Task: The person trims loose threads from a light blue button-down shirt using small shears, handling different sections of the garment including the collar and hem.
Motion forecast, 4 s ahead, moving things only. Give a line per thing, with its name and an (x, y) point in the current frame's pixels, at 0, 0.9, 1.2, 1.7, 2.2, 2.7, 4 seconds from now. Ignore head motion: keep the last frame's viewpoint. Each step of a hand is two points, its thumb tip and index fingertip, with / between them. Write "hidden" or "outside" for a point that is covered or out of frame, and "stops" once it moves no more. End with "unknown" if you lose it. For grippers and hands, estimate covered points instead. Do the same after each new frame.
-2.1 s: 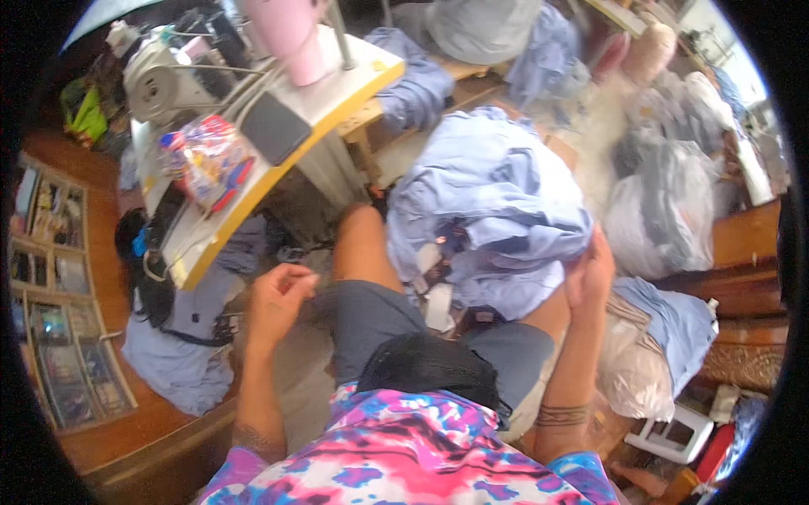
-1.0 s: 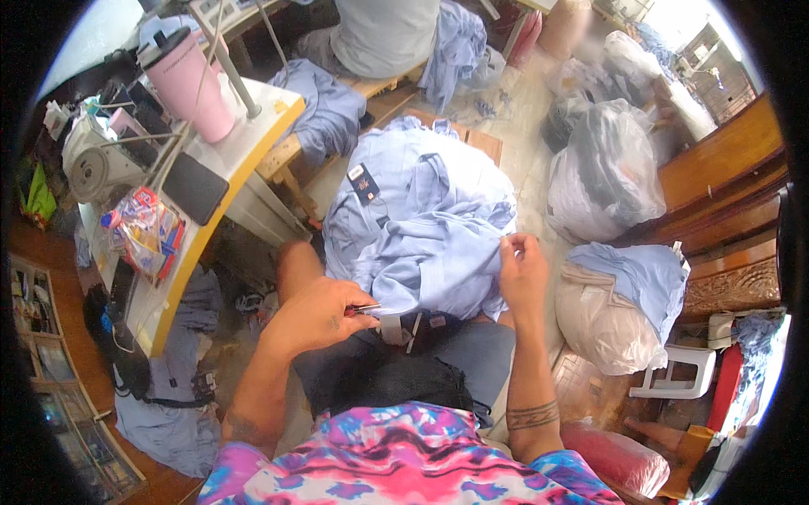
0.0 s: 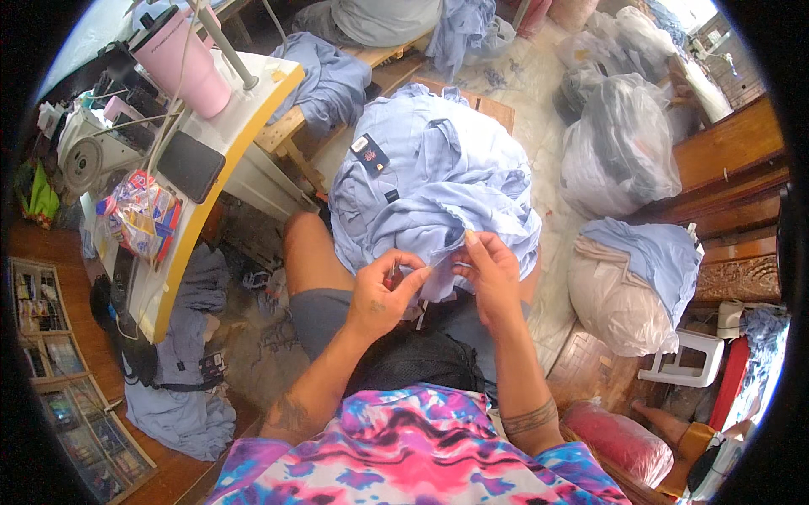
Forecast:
small red-handled thread shears: (394, 275) (397, 284) (401, 282) (411, 291) (412, 297) (415, 299) (392, 273)
left hand: (423, 279)/(421, 271) (437, 277)/(439, 269) (436, 276)/(438, 270) (436, 277)/(436, 269) (434, 282)/(439, 270) (436, 286)/(438, 273) (431, 273)/(430, 278)
right hand: (467, 239)/(462, 240) (459, 265)/(447, 263) (454, 264)/(445, 262) (453, 279)/(451, 267) (453, 278)/(454, 266) (454, 277)/(456, 268) (454, 275)/(447, 275)

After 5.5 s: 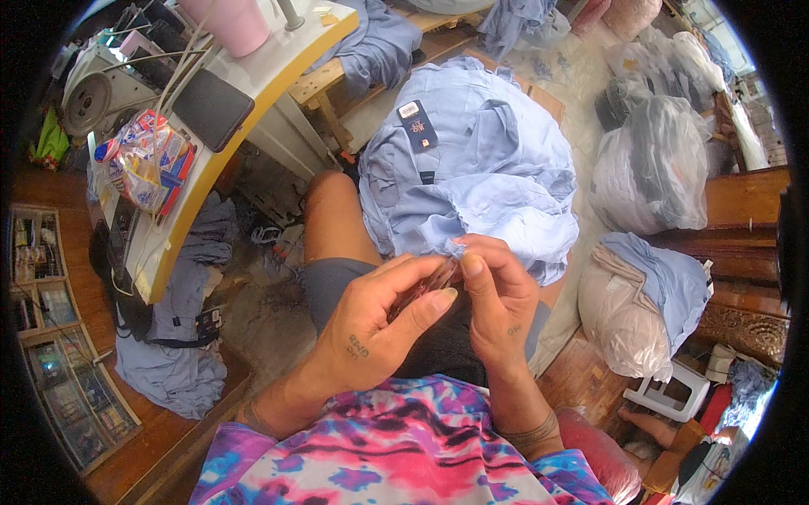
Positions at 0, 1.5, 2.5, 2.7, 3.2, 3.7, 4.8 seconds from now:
small red-handled thread shears: (426, 285) (419, 291) (402, 290) (401, 262) (412, 264) (423, 294) (417, 294)
left hand: (444, 300)/(450, 272) (433, 304)/(440, 276) (425, 286)/(432, 273) (437, 263)/(438, 251) (452, 266)/(448, 270) (413, 285)/(439, 282) (441, 306)/(453, 280)
right hand: (467, 264)/(457, 254) (453, 272)/(454, 260) (455, 264)/(457, 256) (458, 269)/(458, 263) (484, 278)/(488, 275) (472, 264)/(459, 260) (472, 271)/(460, 264)

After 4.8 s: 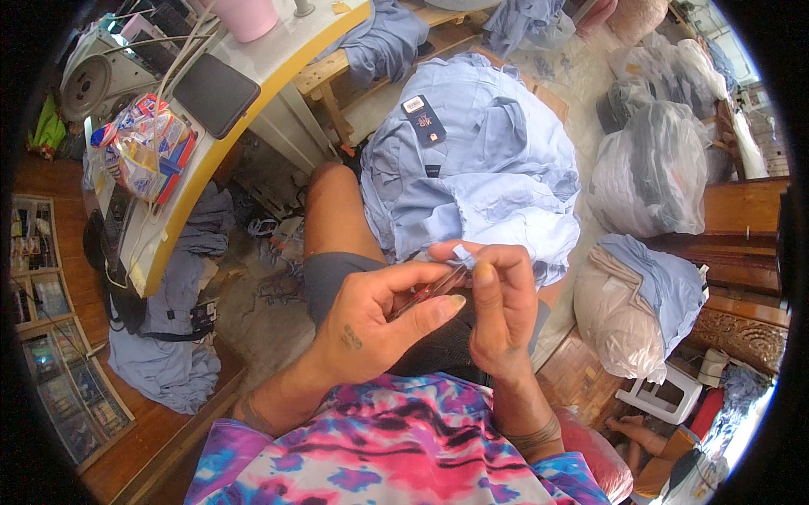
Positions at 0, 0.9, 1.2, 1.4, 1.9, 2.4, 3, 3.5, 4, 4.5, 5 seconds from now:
light blue button-down shirt: (478, 192) (473, 193) (474, 194) (477, 195) (486, 202) (491, 206) (489, 204) (479, 198) (478, 200) (471, 196) (468, 200)
small red-handled thread shears: (427, 290) (408, 295) (409, 260) (424, 264) (417, 262) (429, 273) (406, 266) (400, 273) (401, 266) (424, 283) (432, 284)
left hand: (452, 304)/(463, 277) (426, 302)/(430, 290) (450, 276)/(446, 258) (459, 277)/(455, 268) (454, 275)/(453, 288) (465, 287)/(463, 299) (456, 282)/(443, 290) (443, 286)/(439, 266) (444, 284)/(441, 279) (421, 290)/(447, 299) (421, 287)/(453, 307)
right hand: (483, 269)/(470, 261) (464, 275)/(467, 276) (480, 274)/(478, 273) (480, 277)/(475, 277) (497, 287)/(488, 282) (489, 301)/(491, 296) (487, 298)/(474, 299) (474, 269)/(466, 268) (481, 268)/(472, 267) (483, 260)/(468, 257) (478, 265)/(468, 260)

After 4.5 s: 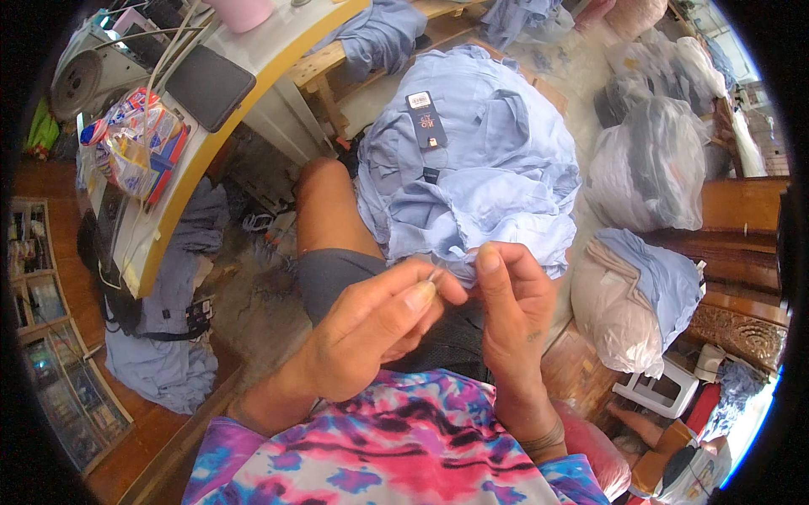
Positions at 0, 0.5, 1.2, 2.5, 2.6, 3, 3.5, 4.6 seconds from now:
light blue button-down shirt: (475, 191) (472, 194) (466, 194) (471, 205) (474, 207) (484, 209) (525, 208) (518, 212)
small red-handled thread shears: (429, 280) (436, 282) (435, 283) (409, 274) (410, 276) (409, 284) (463, 314) (483, 268)
left hand: (426, 288)/(452, 297) (427, 285)/(458, 305) (424, 291)/(446, 307) (445, 281)/(442, 280) (446, 283)/(443, 287) (445, 294)/(448, 298) (523, 317)/(520, 305) (535, 281)/(519, 275)
right hand: (488, 256)/(472, 253) (482, 261)/(472, 255) (471, 266)/(466, 257) (473, 286)/(470, 284) (479, 282)/(479, 281) (490, 292)/(492, 290) (555, 303)/(543, 292) (551, 267)/(543, 256)

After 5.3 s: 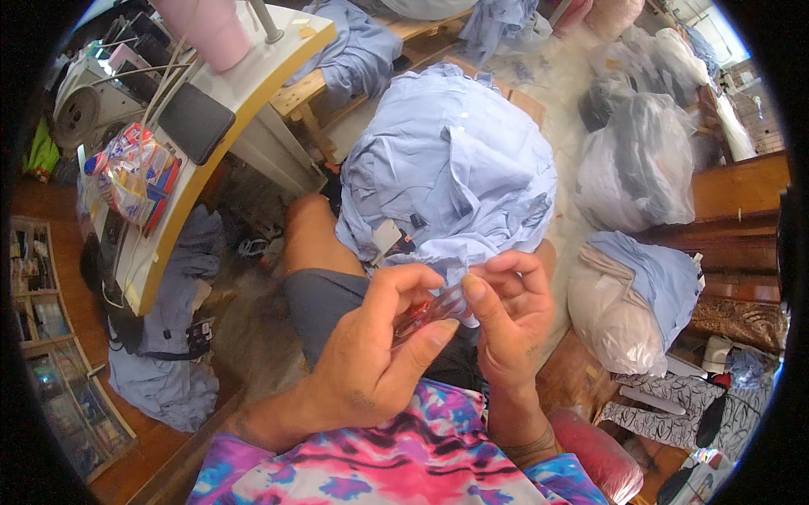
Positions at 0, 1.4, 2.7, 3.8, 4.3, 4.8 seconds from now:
light blue button-down shirt: (445, 215) (431, 216) stops
small red-handled thread shears: (425, 312) (403, 305) (377, 265) (374, 271) (368, 282) (366, 281)
left hand: (438, 325)/(431, 277) (425, 318)/(411, 285) (415, 263)/(415, 268) (413, 268)/(414, 273) (408, 281)/(410, 287) (408, 281)/(411, 291)
right hand: (471, 286)/(493, 263) (445, 293)/(475, 270) (433, 287)/(446, 265) (444, 280)/(443, 280) (438, 297)/(432, 307) (441, 293)/(438, 291)

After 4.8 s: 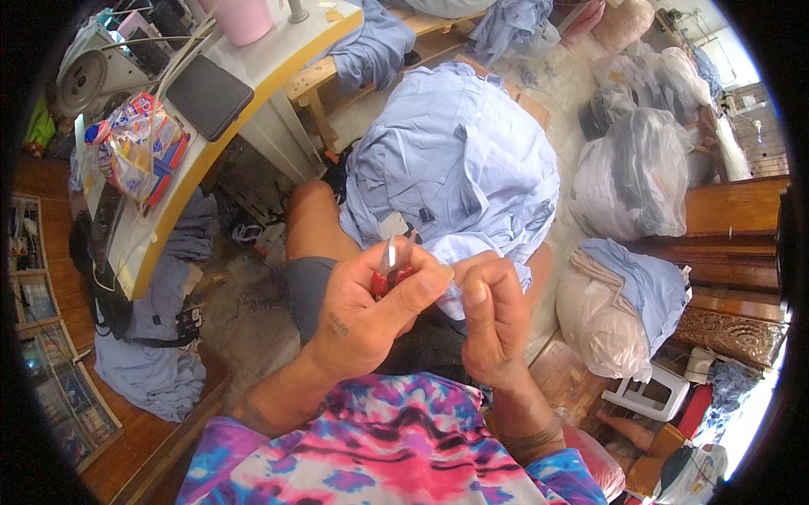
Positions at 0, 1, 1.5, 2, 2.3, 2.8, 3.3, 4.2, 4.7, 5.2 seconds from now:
light blue button-down shirt: (455, 208) (453, 207) (454, 208) (451, 208) (450, 207) (448, 206) (454, 210) (449, 202) (447, 205) (434, 204)
small red-handled thread shears: (391, 271) (426, 299) (419, 294) (417, 291) (408, 290) (393, 263) (404, 250) (399, 253) (374, 247) (410, 266)
left hand: (435, 273)/(435, 284) (437, 314)/(428, 280) (444, 306)/(428, 273) (436, 306)/(425, 277) (433, 295)/(423, 276) (435, 264)/(425, 245) (439, 252)/(437, 262) (437, 263)/(431, 258) (414, 253)/(414, 251) (401, 274)/(426, 282)
right hand: (463, 287)/(458, 285) (466, 280)/(463, 261) (457, 279)/(459, 261) (454, 278)/(459, 263) (452, 273)/(455, 260) (447, 274)/(449, 261) (456, 282)/(451, 277) (461, 254)/(450, 257) (460, 254)/(447, 256) (457, 246)/(443, 246)

